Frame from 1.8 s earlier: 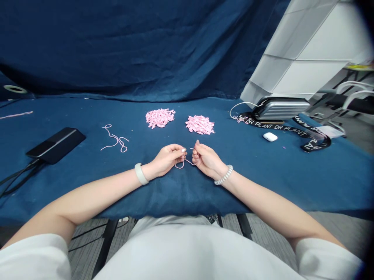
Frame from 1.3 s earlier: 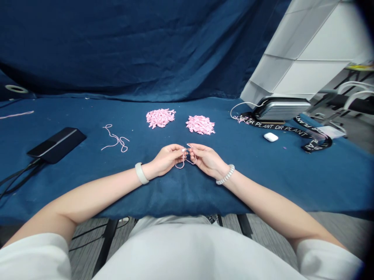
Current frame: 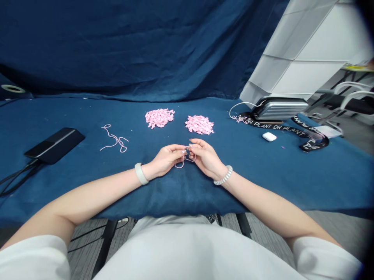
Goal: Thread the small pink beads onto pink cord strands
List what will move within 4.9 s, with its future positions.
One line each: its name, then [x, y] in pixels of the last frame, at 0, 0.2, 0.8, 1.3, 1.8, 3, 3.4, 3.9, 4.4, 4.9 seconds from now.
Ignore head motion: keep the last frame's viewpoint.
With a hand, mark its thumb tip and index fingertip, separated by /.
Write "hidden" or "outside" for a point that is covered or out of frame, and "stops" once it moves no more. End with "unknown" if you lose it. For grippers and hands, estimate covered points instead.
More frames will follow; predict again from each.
pink cord strand: [183, 162] [183, 162] [182, 162] [182, 161] [180, 158] [174, 171] [174, 174] [174, 172] [175, 156] [175, 157]
left hand: [185, 153]/[186, 149] [186, 153]/[188, 151] [185, 153]/[184, 154] [183, 149]/[181, 151] [177, 142]/[176, 142] [185, 153]/[182, 156] [189, 159]/[186, 161] [188, 156]/[186, 158] [179, 143]/[179, 145] [171, 136]/[171, 138]
right hand: [190, 149]/[191, 142] [187, 152]/[188, 145] [184, 152]/[185, 148] [188, 146]/[187, 146] [181, 158]/[179, 159] [187, 151]/[182, 150] [185, 156]/[183, 158] [187, 148]/[187, 154] [173, 168]/[173, 168] [183, 154]/[183, 161]

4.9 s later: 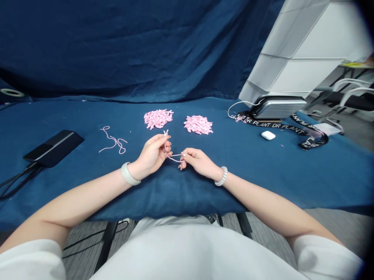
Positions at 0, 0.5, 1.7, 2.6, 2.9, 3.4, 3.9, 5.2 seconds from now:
pink cord strand: [174, 158] [177, 159] [184, 164] [184, 161] [186, 157] [191, 150] [186, 166] [181, 158]
left hand: [169, 137]/[169, 139] [174, 144]/[173, 146] [187, 159]/[183, 164] [187, 160]/[184, 164] [187, 159]/[186, 162] [186, 159]/[186, 164] [185, 176]/[186, 182] [179, 144]/[180, 149]
right hand: [181, 154]/[181, 161] [185, 158]/[183, 157] [184, 153]/[185, 159] [185, 160]/[182, 160] [188, 150]/[190, 154] [199, 134]/[201, 142] [184, 154]/[188, 157] [187, 149]/[190, 154]

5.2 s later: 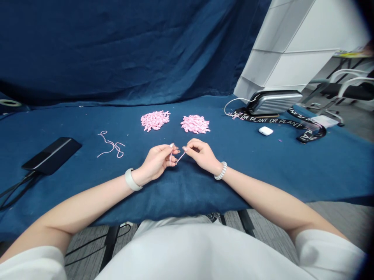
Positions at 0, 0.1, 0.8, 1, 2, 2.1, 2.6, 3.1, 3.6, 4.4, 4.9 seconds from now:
left hand: [175, 145]/[177, 149] [176, 148]/[178, 152] [181, 155]/[179, 146] [182, 156]/[182, 153] [182, 155]/[181, 158] [182, 156]/[182, 159] [182, 158]/[178, 160] [184, 159]/[179, 162] [184, 159]/[180, 161] [181, 156]/[178, 160] [183, 158]/[181, 162]
right hand: [184, 149]/[187, 154] [185, 147]/[189, 153] [183, 149]/[186, 155] [183, 149]/[186, 154] [180, 152]/[183, 156] [180, 153]/[183, 156] [182, 150]/[180, 153] [179, 156]/[179, 158] [183, 149]/[184, 154] [182, 150]/[182, 155] [182, 151]/[185, 158]

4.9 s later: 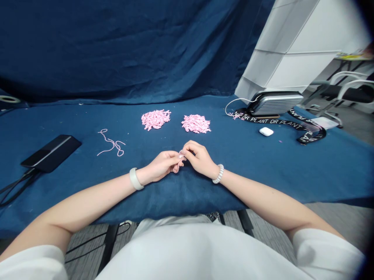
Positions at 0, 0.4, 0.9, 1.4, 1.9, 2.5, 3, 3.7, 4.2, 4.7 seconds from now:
right hand: [183, 151]/[186, 158] [184, 148]/[182, 151] [180, 153]/[179, 156] [180, 150]/[181, 154] [182, 148]/[183, 154] [182, 148]/[183, 154] [181, 154]/[179, 154] [182, 152]/[180, 155] [181, 157]/[176, 157] [182, 154]/[181, 156]

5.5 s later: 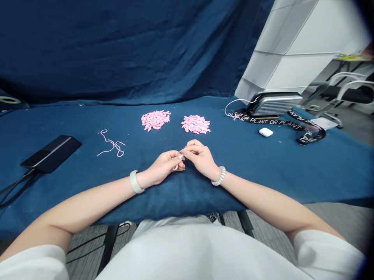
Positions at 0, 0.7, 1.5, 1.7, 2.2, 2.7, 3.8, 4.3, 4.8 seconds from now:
pink cord strand: [182, 156] [187, 151] [185, 162] [186, 166] [188, 160] [181, 151] [181, 158] stops
left hand: [184, 156]/[182, 161] [185, 159]/[187, 160] [182, 170]/[186, 172] [184, 173]/[187, 176] [184, 170]/[189, 167] [181, 157]/[183, 157] [184, 161]/[183, 161] [186, 165]/[181, 165] [186, 164]/[183, 165]
right hand: [182, 152]/[181, 154] [190, 143]/[187, 144] [182, 151]/[183, 156] [181, 153]/[183, 159] [180, 156]/[181, 160] [181, 152]/[183, 158] [179, 156]/[181, 157] [179, 153]/[183, 157] [180, 156]/[186, 164]

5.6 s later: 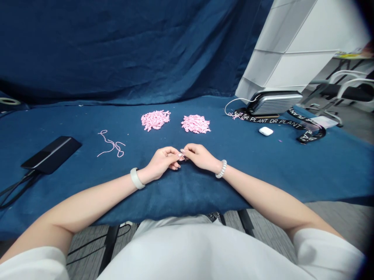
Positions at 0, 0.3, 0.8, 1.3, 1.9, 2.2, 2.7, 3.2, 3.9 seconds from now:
right hand: [182, 150]/[186, 158] [183, 151]/[184, 156] [182, 158]/[181, 159] [184, 156]/[183, 158] [185, 157]/[182, 156] [185, 156]/[183, 157] [183, 159]/[182, 160] [184, 156]/[183, 155] [185, 156]/[184, 156]

